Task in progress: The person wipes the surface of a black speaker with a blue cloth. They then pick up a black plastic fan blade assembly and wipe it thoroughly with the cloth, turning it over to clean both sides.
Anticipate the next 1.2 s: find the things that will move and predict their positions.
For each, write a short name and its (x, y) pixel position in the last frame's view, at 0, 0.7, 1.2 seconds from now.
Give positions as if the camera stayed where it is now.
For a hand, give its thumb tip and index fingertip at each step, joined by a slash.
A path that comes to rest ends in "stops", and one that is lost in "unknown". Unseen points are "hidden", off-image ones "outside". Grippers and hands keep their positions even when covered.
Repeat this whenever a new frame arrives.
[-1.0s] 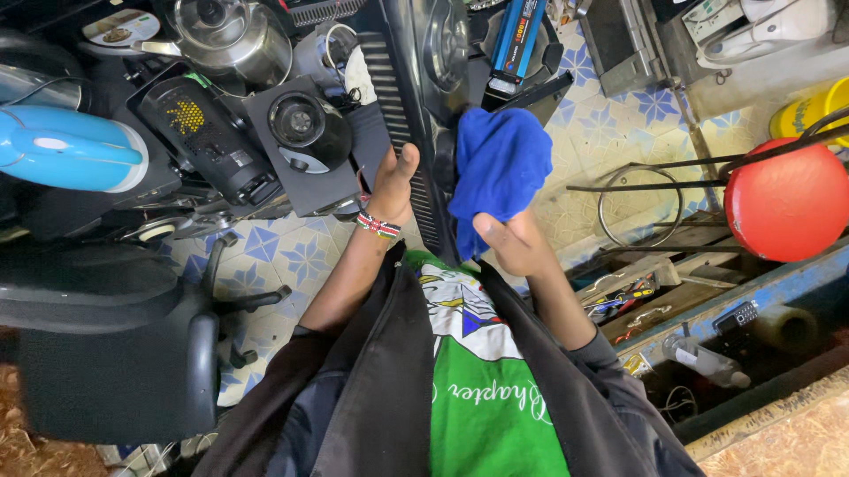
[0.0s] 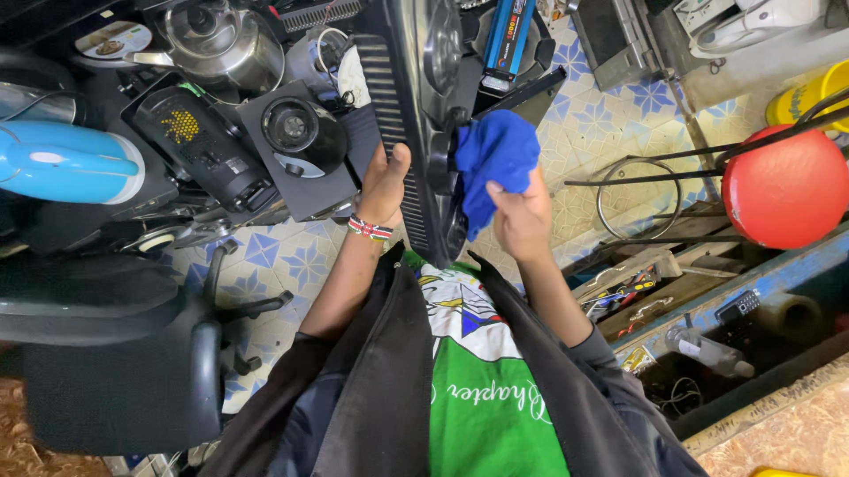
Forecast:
black plastic speaker unit with vent slots: (422, 113) (394, 109) (402, 112)
blue cloth: (495, 162) (456, 177) (482, 180)
left hand: (398, 148)/(402, 117) (376, 152)/(386, 124) (381, 144)/(382, 116)
right hand: (496, 196)/(502, 164) (455, 229)/(448, 188) (487, 201)/(487, 162)

